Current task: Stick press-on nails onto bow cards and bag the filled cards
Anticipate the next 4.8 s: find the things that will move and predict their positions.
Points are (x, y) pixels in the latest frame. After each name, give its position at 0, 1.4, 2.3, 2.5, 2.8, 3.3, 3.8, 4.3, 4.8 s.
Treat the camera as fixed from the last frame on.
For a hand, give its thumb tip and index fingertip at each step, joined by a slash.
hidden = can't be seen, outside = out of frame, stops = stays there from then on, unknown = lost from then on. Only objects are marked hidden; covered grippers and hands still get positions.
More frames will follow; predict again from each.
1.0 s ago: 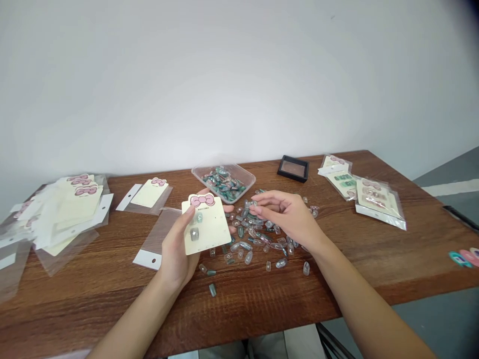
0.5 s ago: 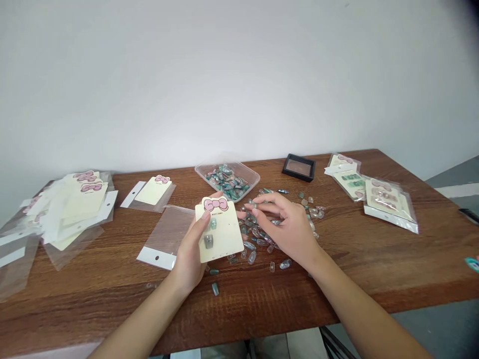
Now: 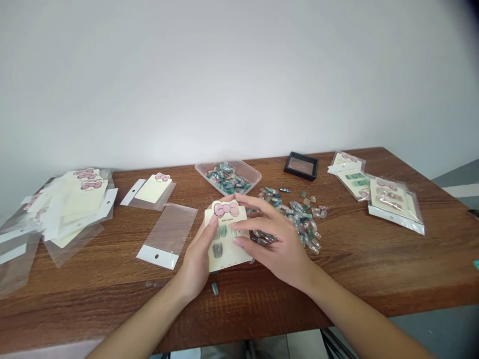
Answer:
cream card with pink bow: (228, 236) (226, 233) (224, 231) (223, 231) (225, 230) (222, 232) (222, 232) (220, 228) (208, 220)
green press-on nail: (234, 233) (221, 246) (225, 248) (225, 249) (228, 252) (237, 241) (236, 240) (232, 235) (233, 237)
left hand: (213, 216)/(222, 199) (211, 211)/(225, 197) (228, 223)/(224, 196) (219, 214)/(222, 196) (220, 216)/(224, 197) (221, 220)/(223, 197) (220, 218)/(222, 197) (218, 212)/(220, 196) (208, 204)/(211, 188)
right hand: (238, 240)/(230, 231) (230, 245)/(220, 242) (247, 233)/(244, 224) (233, 254)/(227, 244) (232, 253)/(230, 247) (240, 242)/(237, 238) (241, 242)/(238, 240) (235, 254)/(233, 234) (232, 248)/(224, 222)

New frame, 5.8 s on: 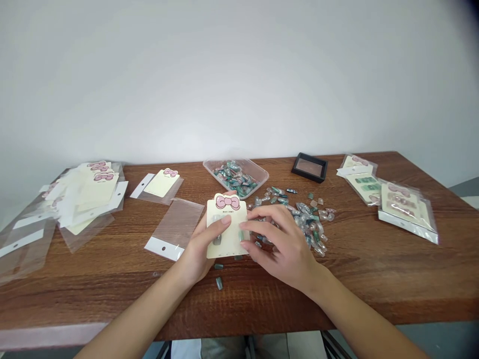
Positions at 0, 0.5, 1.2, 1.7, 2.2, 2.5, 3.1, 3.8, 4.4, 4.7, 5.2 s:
cream card with pink bow: (228, 226) (226, 226) (213, 214) (212, 213) (210, 212) (211, 212) (213, 214) (224, 221) (233, 230) stops
green press-on nail: (241, 235) (239, 236) (226, 220) (225, 219) (223, 218) (224, 219) (226, 221) (236, 229) hidden hidden hidden
green press-on nail: (219, 283) (219, 283) (219, 283) (219, 283) (219, 283) (218, 285) (217, 285) (232, 254) (232, 243) stops
small green press-on nail: (219, 266) (219, 266) hidden hidden (229, 275) hidden hidden (228, 274) stops
left hand: (230, 215)/(230, 194) (227, 214)/(227, 191) (212, 203)/(215, 182) (211, 202)/(214, 180) (210, 201)/(217, 182) (212, 203)/(214, 179) (206, 195)/(217, 179) (217, 202)/(226, 187) (228, 213)/(235, 196) stops
right hand: (247, 239)/(242, 229) (253, 235)/(249, 219) (228, 261)/(213, 263) (228, 267)/(230, 268) (234, 280)/(231, 275) (221, 287)/(221, 279) (220, 283)/(230, 284) (240, 256)/(235, 249) (241, 247)/(236, 238) stops

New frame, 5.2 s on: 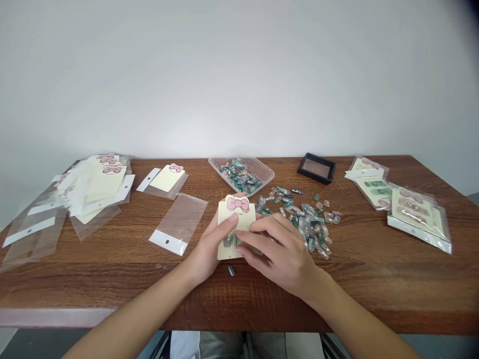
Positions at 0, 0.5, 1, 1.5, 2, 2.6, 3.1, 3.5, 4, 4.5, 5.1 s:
cream card with pink bow: (237, 228) (212, 208) (215, 208) (218, 212) (233, 228) (235, 230) (235, 230) (233, 231) (231, 230) (230, 229) (234, 234)
green press-on nail: hidden (226, 212) (228, 214) (231, 219) (247, 240) (249, 242) (248, 243) (247, 246) (245, 243) (243, 241) (249, 249)
green press-on nail: (234, 240) (227, 234) (220, 228) (214, 222) (230, 240) (231, 242) (231, 242) (228, 242) (226, 240) (225, 240) (230, 246)
small green press-on nail: (231, 270) (231, 270) (228, 268) (248, 237) (252, 227) (250, 228) (249, 228) (251, 229) (247, 227) (247, 226) (254, 232)
left hand: (234, 213)/(240, 193) (220, 212)/(214, 174) (222, 211)/(216, 175) (215, 197)/(221, 176) (228, 209)/(239, 194) (229, 212)/(240, 193) (230, 211)/(243, 196) (226, 209)/(244, 195) (223, 207)/(243, 194) (224, 205)/(240, 190) (229, 211)/(241, 192)
right hand: (242, 244)/(238, 233) (237, 269)/(233, 263) (230, 272)/(229, 266) (254, 241)/(248, 234) (259, 231)/(252, 223) (258, 232)/(249, 224) (257, 232)/(250, 223) (262, 236)/(254, 228) (261, 244)/(249, 232) (257, 246)/(248, 230) (260, 235)/(256, 229)

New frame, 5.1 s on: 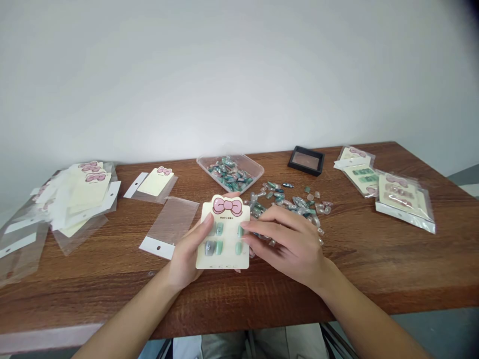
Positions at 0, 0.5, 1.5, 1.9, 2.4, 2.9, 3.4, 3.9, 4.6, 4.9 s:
cream card with pink bow: (224, 234) (225, 234) (210, 221) (212, 221) (208, 219) stops
green press-on nail: (239, 248) (239, 247) (225, 228) (226, 228) (223, 225) stops
green press-on nail: (219, 247) (220, 247) (207, 230) (208, 229) (205, 228) stops
small green press-on nail: (240, 231) (240, 232) (225, 213) (225, 213) (222, 211) stops
left hand: (216, 212)/(230, 191) (217, 213)/(230, 192) (198, 194)/(215, 179) (200, 197)/(217, 183) (198, 197)/(216, 182) (195, 196)/(214, 181) stops
right hand: (249, 234)/(244, 228) (247, 235)/(244, 230) (287, 191)/(281, 189) (279, 191)/(271, 184) (283, 190)/(277, 192) (287, 197)/(279, 195) (287, 201)/(275, 193) (261, 217)/(257, 212) (268, 214)/(259, 212) (269, 206)/(264, 210)

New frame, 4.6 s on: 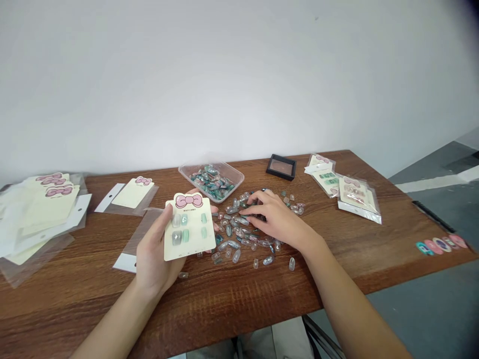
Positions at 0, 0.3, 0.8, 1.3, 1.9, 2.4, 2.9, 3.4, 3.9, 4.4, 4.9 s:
right hand: (249, 218)/(241, 216) (249, 210)/(246, 214) (251, 221)/(247, 220) (248, 217)/(249, 218) (251, 241)/(249, 238) (258, 230)/(257, 229) (251, 227)/(251, 230) (262, 225)/(252, 227) (253, 230)/(253, 227) (271, 218)/(263, 220) (264, 219)/(256, 212)

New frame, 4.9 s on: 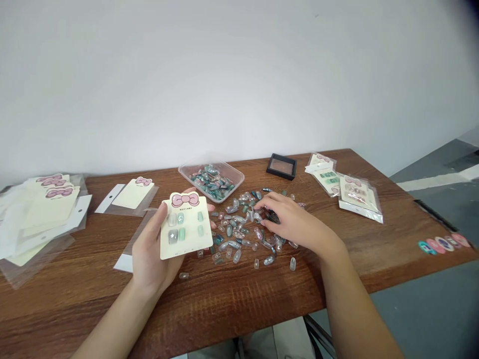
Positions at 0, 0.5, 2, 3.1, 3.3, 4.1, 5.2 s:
cream card with pink bow: (186, 225) (186, 227) (206, 238) (187, 228) (187, 226) stops
green press-on nail: (201, 230) (200, 230) (217, 248) (201, 234) stops
green press-on nail: (182, 234) (182, 234) (202, 249) (184, 235) stops
small green press-on nail: (201, 216) (200, 217) (220, 233) (202, 219) stops
left hand: (171, 201)/(193, 189) (171, 201)/(193, 189) (208, 217)/(219, 204) (186, 211)/(194, 196) (185, 210)/(190, 193) (184, 210)/(191, 194) (182, 207)/(190, 191)
right hand: (264, 219)/(256, 212) (259, 214)/(253, 218) (235, 172)/(225, 174) (242, 188)/(239, 191) (246, 215)/(245, 219) (251, 226)/(247, 226) (254, 231)/(256, 228)

